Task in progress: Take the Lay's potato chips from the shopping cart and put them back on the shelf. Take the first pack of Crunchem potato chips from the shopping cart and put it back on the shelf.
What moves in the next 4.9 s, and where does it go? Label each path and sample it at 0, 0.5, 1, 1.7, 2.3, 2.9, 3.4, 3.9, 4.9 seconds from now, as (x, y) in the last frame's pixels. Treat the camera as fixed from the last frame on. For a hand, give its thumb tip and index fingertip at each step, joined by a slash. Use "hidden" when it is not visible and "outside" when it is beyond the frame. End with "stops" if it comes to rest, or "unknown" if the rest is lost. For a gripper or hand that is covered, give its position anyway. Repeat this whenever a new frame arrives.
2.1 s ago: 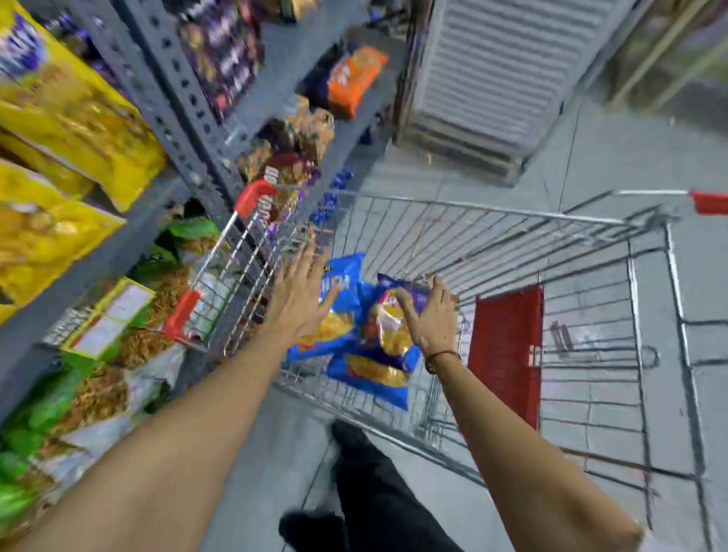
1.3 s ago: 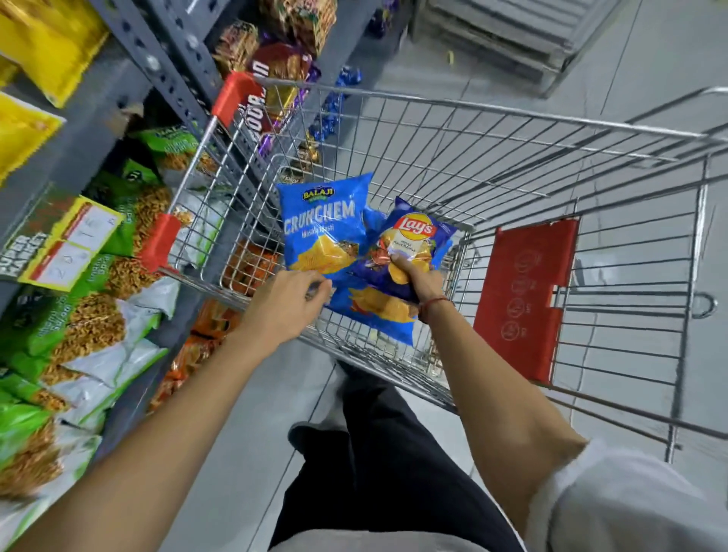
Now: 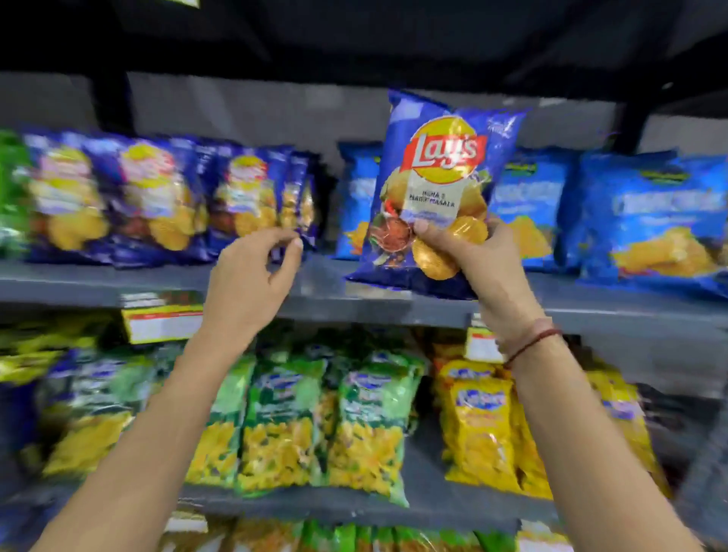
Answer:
dark blue Lay's chips bag: (435, 196) (263, 199) (258, 212) (252, 212) stops
blue Crunchem chips bag: outside outside outside outside outside outside outside outside (596, 198)
left hand: (297, 242)/(297, 241) (192, 257)/(187, 253) (192, 260)/(182, 293) (247, 237)/(248, 241) (613, 491)/(607, 487) outside outside outside (578, 234)/(569, 205)
right hand: (416, 233)/(435, 216) (238, 220)/(280, 204) (228, 231)/(276, 216) (308, 224)/(339, 213) (673, 533)/(691, 533) outside outside outside (627, 219)/(645, 200)

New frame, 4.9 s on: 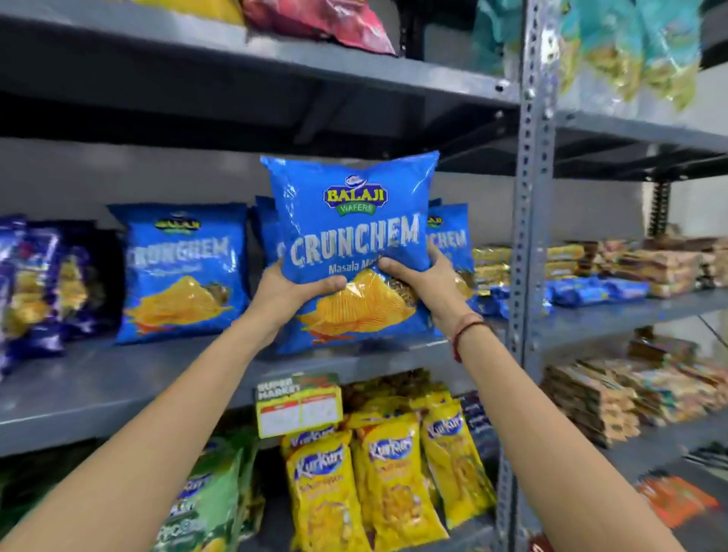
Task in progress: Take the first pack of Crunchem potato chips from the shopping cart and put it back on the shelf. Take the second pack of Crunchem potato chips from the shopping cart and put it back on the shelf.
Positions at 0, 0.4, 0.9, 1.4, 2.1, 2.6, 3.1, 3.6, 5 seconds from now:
blue Crunchem chips bag: (353, 250) (321, 267) stops
blue Crunchem chips bag: outside outside outside outside outside outside outside (571, 498) (170, 283)
left hand: (342, 285)/(329, 259) (318, 283)/(301, 269) (314, 279)/(256, 258) (472, 450)/(469, 429) outside outside outside (532, 551)/(507, 497) (145, 309)/(128, 292)
right hand: (377, 267)/(391, 248) (341, 271)/(354, 266) (360, 266)/(383, 262) (521, 437)/(522, 437) outside outside outside (595, 548)/(618, 529) (165, 263)/(228, 260)

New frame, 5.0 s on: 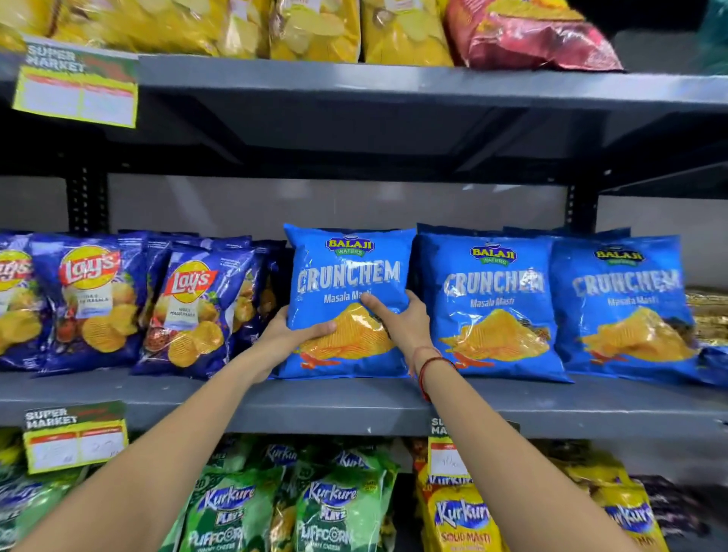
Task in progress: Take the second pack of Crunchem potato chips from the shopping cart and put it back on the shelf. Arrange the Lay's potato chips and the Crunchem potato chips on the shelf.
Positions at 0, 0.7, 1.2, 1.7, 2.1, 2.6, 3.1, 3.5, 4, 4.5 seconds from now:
left hand: (339, 326)/(315, 306) (301, 316)/(276, 283) (139, 379)/(125, 363) (129, 384)/(127, 388) (128, 385)/(123, 389) (158, 358)/(137, 335) (172, 369)/(147, 336) (138, 365)/(130, 342) (296, 270)/(283, 279) (294, 276)/(304, 281)
right hand: (358, 285)/(397, 285) (363, 277)/(410, 261) (175, 342)/(249, 308) (180, 345)/(230, 308) (172, 346)/(236, 304) (199, 350)/(247, 308) (219, 365)/(236, 335) (228, 345)/(249, 317) (370, 287)/(406, 280) (372, 288)/(399, 282)

